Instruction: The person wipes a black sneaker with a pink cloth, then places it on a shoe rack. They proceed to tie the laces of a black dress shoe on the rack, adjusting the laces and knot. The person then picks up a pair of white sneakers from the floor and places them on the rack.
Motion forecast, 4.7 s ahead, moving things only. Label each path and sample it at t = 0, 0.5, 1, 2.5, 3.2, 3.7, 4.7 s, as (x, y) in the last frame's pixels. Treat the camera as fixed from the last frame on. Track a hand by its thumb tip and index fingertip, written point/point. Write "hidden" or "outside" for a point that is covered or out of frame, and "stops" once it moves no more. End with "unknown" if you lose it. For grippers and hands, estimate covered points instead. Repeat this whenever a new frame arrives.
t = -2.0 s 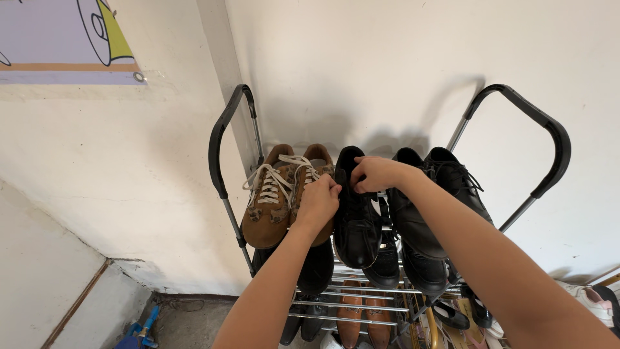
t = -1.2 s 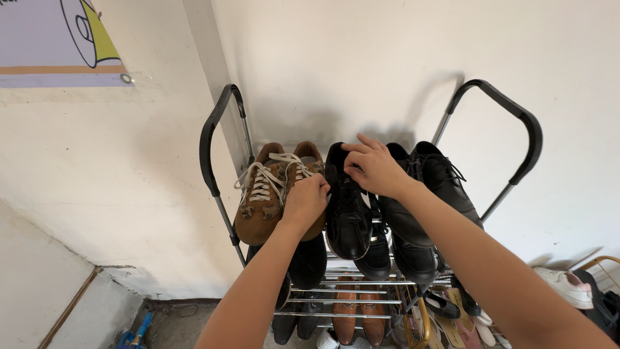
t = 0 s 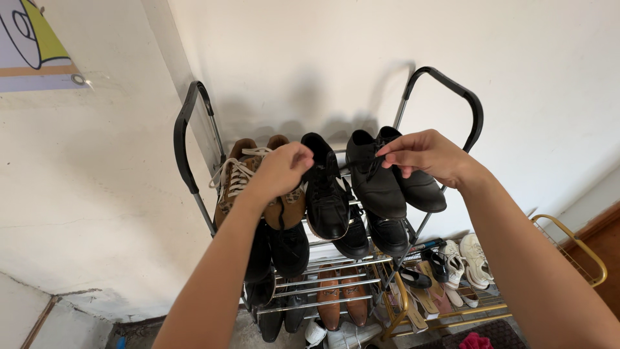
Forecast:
left hand: (313, 160)/(310, 156) (339, 153)/(341, 163) (317, 163)/(314, 163) (329, 167)/(327, 169) (314, 148)/(317, 152) (327, 189)/(321, 159) (309, 173)/(302, 174)
right hand: (390, 159)/(381, 156) (342, 160)/(343, 154) (330, 165)/(338, 166) (338, 172)/(337, 174) (417, 128)/(418, 124) (342, 172)/(343, 169) (330, 170)/(334, 165)

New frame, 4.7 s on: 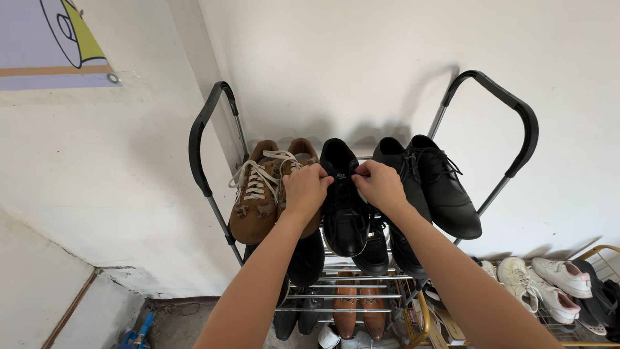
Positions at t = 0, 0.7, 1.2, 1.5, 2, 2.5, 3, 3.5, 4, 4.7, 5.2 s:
left hand: (331, 180)/(323, 179) (321, 176)/(316, 179) (346, 165)/(344, 165) (362, 174)/(361, 175) (321, 148)/(319, 150) (329, 163)/(324, 166) (325, 164)/(324, 167) (320, 166)/(318, 166) (318, 151)/(318, 155) (303, 167)/(298, 165) (334, 164)/(327, 172)
right hand: (354, 177)/(358, 172) (358, 177)/(360, 178) (376, 148)/(359, 162) (369, 153)/(355, 163) (357, 167)/(354, 170) (345, 164)/(346, 164) (334, 167)/(337, 166) (332, 173)/(337, 158) (332, 190)/(339, 185) (335, 198)/(341, 191) (339, 203)/(342, 192)

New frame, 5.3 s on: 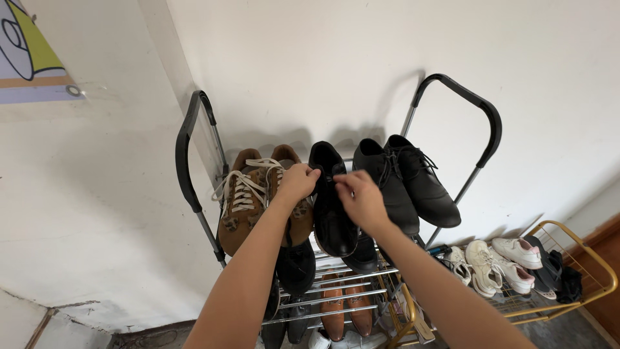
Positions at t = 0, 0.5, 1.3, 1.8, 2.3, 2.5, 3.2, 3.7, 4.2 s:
left hand: (319, 171)/(313, 177) (309, 173)/(310, 172) (311, 164)/(313, 181) (316, 173)/(312, 174) (299, 171)/(302, 163) (306, 168)/(307, 165) (309, 169)/(299, 162) (286, 176)/(283, 175) (256, 164)/(260, 162)
right hand: (339, 188)/(337, 179) (332, 170)/(329, 173) (324, 173)/(323, 173) (326, 174)/(324, 171) (325, 162)/(321, 165) (324, 164)/(319, 167) (329, 169)/(326, 162) (313, 220)/(311, 216) (304, 175)/(304, 167)

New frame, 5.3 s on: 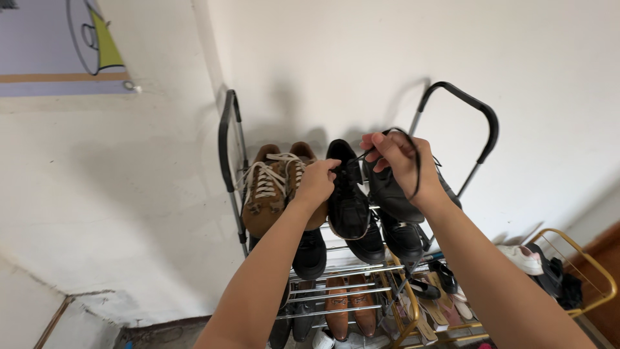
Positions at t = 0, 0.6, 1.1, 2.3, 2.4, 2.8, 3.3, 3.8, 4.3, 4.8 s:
left hand: (330, 173)/(339, 160) (331, 175)/(339, 170) (340, 156)/(346, 150) (366, 132)/(370, 136) (363, 125)/(367, 131) (355, 111)/(361, 112) (329, 146)/(329, 145) (333, 162)/(332, 162) (336, 167)/(337, 167) (339, 167)/(338, 168)
right hand: (376, 136)/(365, 144) (396, 175)/(384, 172) (409, 180)/(388, 175) (350, 195)/(355, 193) (350, 202)/(353, 199) (344, 216)/(345, 211) (356, 166)/(357, 165) (346, 163)/(347, 169) stops

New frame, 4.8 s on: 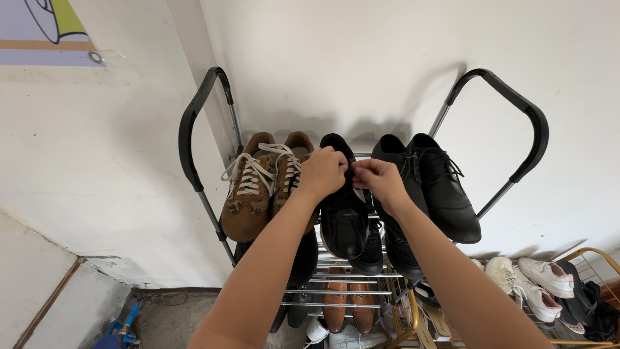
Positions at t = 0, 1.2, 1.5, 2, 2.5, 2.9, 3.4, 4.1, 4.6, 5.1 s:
left hand: (344, 167)/(344, 168) (321, 172)/(320, 172) (310, 167)/(309, 170) (325, 154)/(324, 159) (353, 141)/(339, 146) (363, 139)/(359, 165) (334, 122)/(367, 148) (299, 158)/(293, 139) (329, 166)/(325, 154) (313, 164)/(313, 164)
right hand: (357, 167)/(352, 167) (361, 171)/(363, 169) (396, 165)/(400, 168) (386, 162)/(375, 162) (361, 161)/(350, 123) (384, 192)/(357, 184) (376, 177)/(356, 163) (401, 170)/(396, 153) (352, 175)/(356, 158) (367, 166)/(363, 164)

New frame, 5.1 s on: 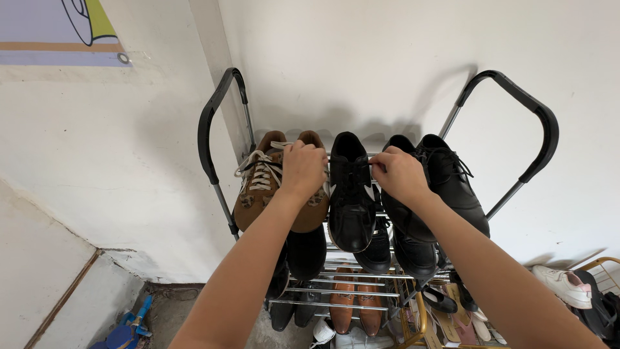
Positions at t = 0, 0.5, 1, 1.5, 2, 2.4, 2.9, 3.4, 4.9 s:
black sneaker with white stripes and black laces: (351, 194) (352, 193) (352, 196) (352, 196) (352, 194) (353, 193) (352, 186) (358, 190) (370, 334)
left hand: (323, 162)/(323, 163) (329, 148)/(324, 157) (363, 144)/(369, 140) (363, 152)/(349, 142) (349, 150)/(339, 141) (350, 141)/(352, 149) (301, 154)/(291, 150) (320, 196)/(316, 182) (288, 284)/(292, 279)
right hand: (375, 166)/(372, 164) (377, 161)/(375, 165) (373, 141)/(366, 137) (366, 144)/(361, 141) (362, 155)/(363, 147) (359, 150)/(361, 144) (393, 166)/(395, 162) (373, 215)/(399, 215) outside

